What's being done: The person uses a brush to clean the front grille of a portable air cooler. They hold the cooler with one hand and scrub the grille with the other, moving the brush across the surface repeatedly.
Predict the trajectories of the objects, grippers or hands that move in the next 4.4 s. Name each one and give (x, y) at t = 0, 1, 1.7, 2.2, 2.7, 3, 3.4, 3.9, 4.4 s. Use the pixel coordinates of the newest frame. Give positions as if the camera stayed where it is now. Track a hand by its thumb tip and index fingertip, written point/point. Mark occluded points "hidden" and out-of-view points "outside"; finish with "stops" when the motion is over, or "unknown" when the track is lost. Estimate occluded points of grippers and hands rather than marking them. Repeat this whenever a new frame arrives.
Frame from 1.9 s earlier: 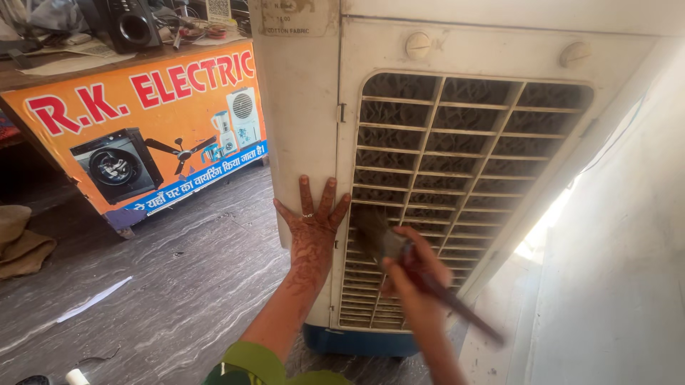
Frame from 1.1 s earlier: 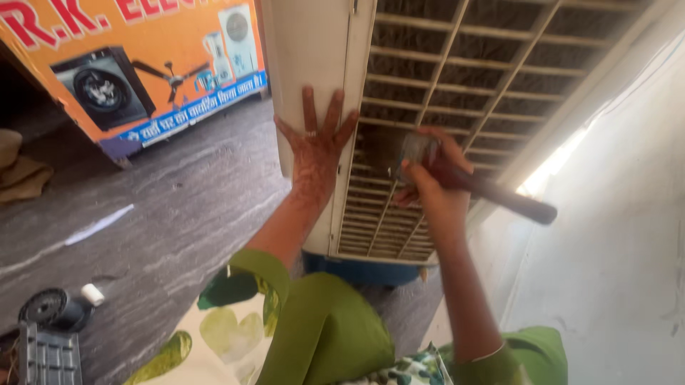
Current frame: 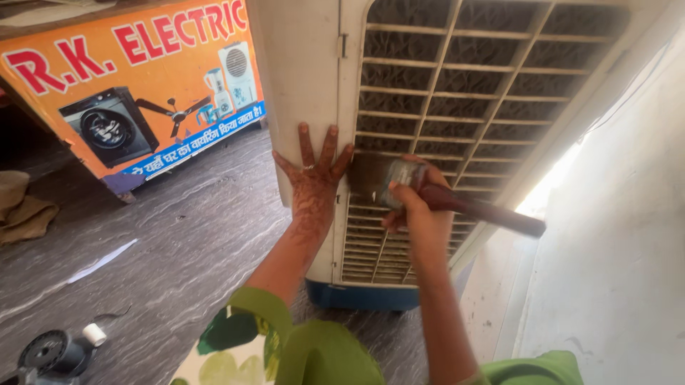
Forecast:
paintbrush with dark red handle: (430, 194) (383, 262) (432, 222) (420, 226) (426, 217) (446, 219) (455, 224) (453, 217) (435, 221)
right hand: (400, 186)/(409, 157) (373, 252)/(375, 231) (409, 209)/(424, 187) (397, 203)/(412, 183) (401, 206)/(409, 188) (417, 208)/(426, 187) (420, 207)/(427, 186) (417, 204)/(424, 181) (407, 206)/(420, 184)

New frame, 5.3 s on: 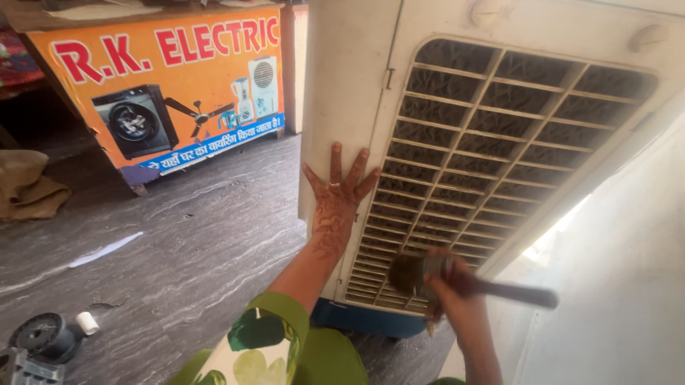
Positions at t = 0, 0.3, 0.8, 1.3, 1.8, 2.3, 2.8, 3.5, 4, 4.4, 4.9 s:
paintbrush with dark red handle: (460, 282) (431, 316) (457, 298) (443, 274) (480, 263) (443, 237) (417, 300) (547, 257) (463, 266) (550, 209) (512, 193)
left hand: (336, 205)/(380, 164) (329, 206)/(379, 164) (337, 212)/(375, 168) (336, 208)/(375, 165) (338, 209)/(377, 166) (348, 209)/(379, 166) (355, 215)/(381, 167) (342, 210)/(371, 176) (399, 162)/(404, 80) (398, 148)/(419, 63) (399, 142)/(416, 60)
right hand: (430, 280)/(432, 256) (408, 307)/(412, 287) (432, 281)/(450, 256) (417, 258)/(433, 233) (446, 237)/(459, 219) (429, 228)/(433, 212) (420, 263)/(425, 249) (534, 235)/(544, 223) (445, 260)/(460, 237) (529, 199)/(549, 168) (492, 181)/(508, 155)

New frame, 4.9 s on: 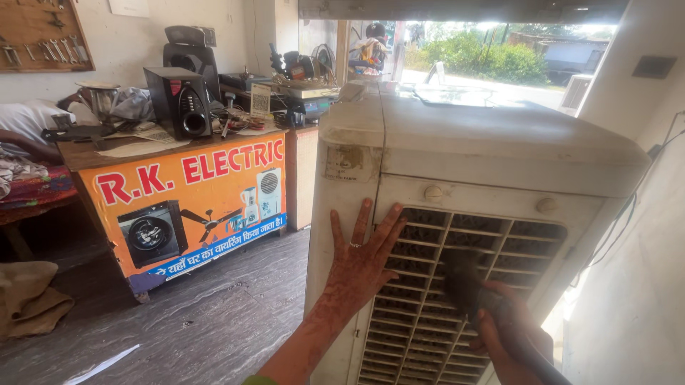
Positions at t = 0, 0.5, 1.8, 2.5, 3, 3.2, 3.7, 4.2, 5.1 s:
paintbrush with dark red handle: (501, 323) (524, 323) (508, 307) outside (470, 361) outside (478, 374) outside outside
left hand: (396, 278)/(401, 219) (403, 276)/(403, 221) (394, 256)/(411, 219) (402, 273)/(399, 214) stops
right hand: (481, 312)/(490, 286) (517, 320)/(516, 297) (472, 308)/(480, 293) outside (459, 336)/(470, 324) outside/(411, 377) (456, 345)/(460, 337) outside outside

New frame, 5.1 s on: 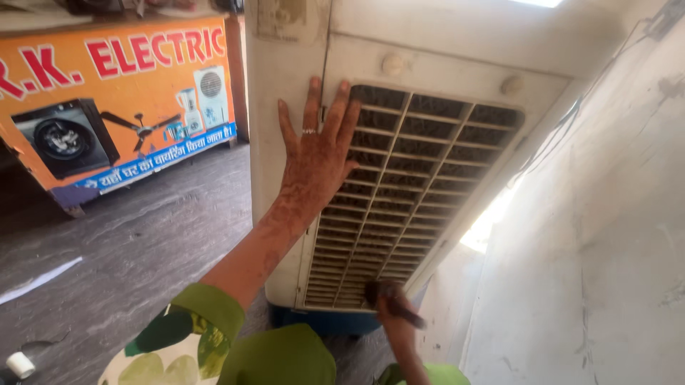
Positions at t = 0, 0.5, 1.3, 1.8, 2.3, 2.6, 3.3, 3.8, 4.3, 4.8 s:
paintbrush with dark red handle: (392, 303) (445, 223) (414, 278) (490, 224) (532, 186) (457, 253) (513, 204) (551, 222) (468, 241) (467, 243)
left hand: (357, 167)/(354, 102) (360, 156)/(359, 102) (361, 156)/(349, 104) (358, 156)/(345, 105) (358, 156)/(346, 105) (363, 155)/(347, 103) (360, 156)/(348, 104) (365, 159)/(349, 102) stops
right hand: (381, 287)/(389, 277) (435, 198)/(443, 194) (411, 258)/(411, 251) (480, 205)/(479, 193) (504, 165)/(507, 153) (442, 241)/(452, 219) (481, 182)/(481, 172) (527, 186)/(532, 175) (479, 197)/(485, 193) (481, 211)/(475, 207)

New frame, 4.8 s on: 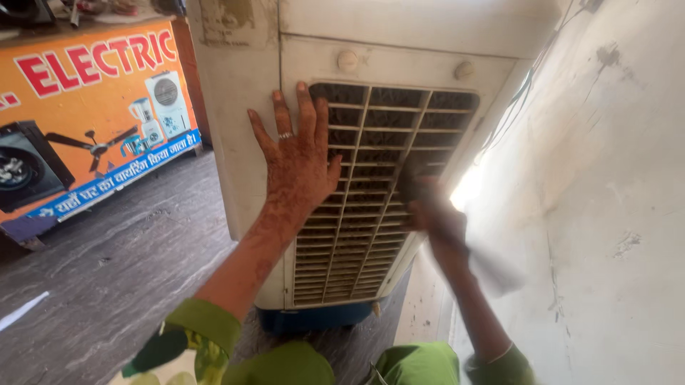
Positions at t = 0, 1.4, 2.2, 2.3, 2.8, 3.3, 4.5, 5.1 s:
paintbrush with dark red handle: (444, 222) (456, 261) (508, 202) (478, 202) (516, 208) (510, 186) (495, 182) (532, 177)
left hand: (335, 157)/(315, 101) (315, 141)/(317, 104) (348, 179)/(342, 136) (346, 176)/(338, 133) (342, 161)/(336, 124) stops
right hand: (454, 191)/(448, 187) (438, 239)/(437, 224) (478, 180)/(479, 170) (473, 181)/(471, 169) (479, 182)/(478, 172) (506, 167)/(498, 159) (480, 167)/(467, 167) (513, 153)/(503, 144)

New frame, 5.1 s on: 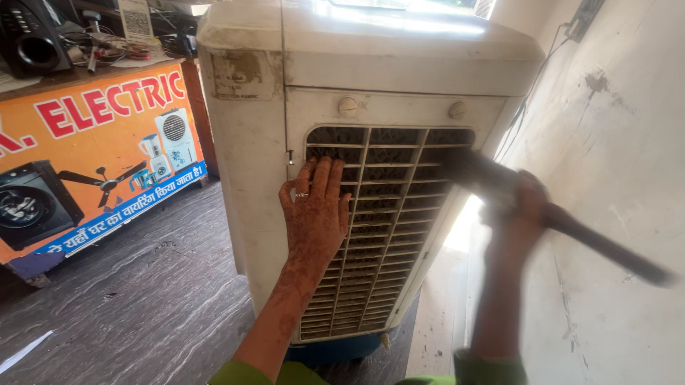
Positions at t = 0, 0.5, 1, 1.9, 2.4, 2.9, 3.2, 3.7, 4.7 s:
paintbrush with dark red handle: (533, 207) (516, 193) (599, 244) (478, 240) (460, 297) (439, 280) (420, 302) (402, 325) (395, 340)
left hand: (346, 195)/(336, 163) (346, 200)/(336, 165) (341, 203)/(332, 167) (343, 204)/(334, 166) (344, 202)/(335, 165) (342, 203)/(333, 166) (340, 205)/(332, 165) (339, 209)/(332, 165) (349, 192)/(331, 159)
right hand: (512, 185)/(502, 175) (482, 176)/(480, 166) (584, 220)/(579, 210) (460, 216)/(467, 209) (439, 282)/(446, 269) (426, 254)/(426, 247) (413, 283)/(409, 280) (392, 305)/(393, 297) (382, 311)/(377, 311)

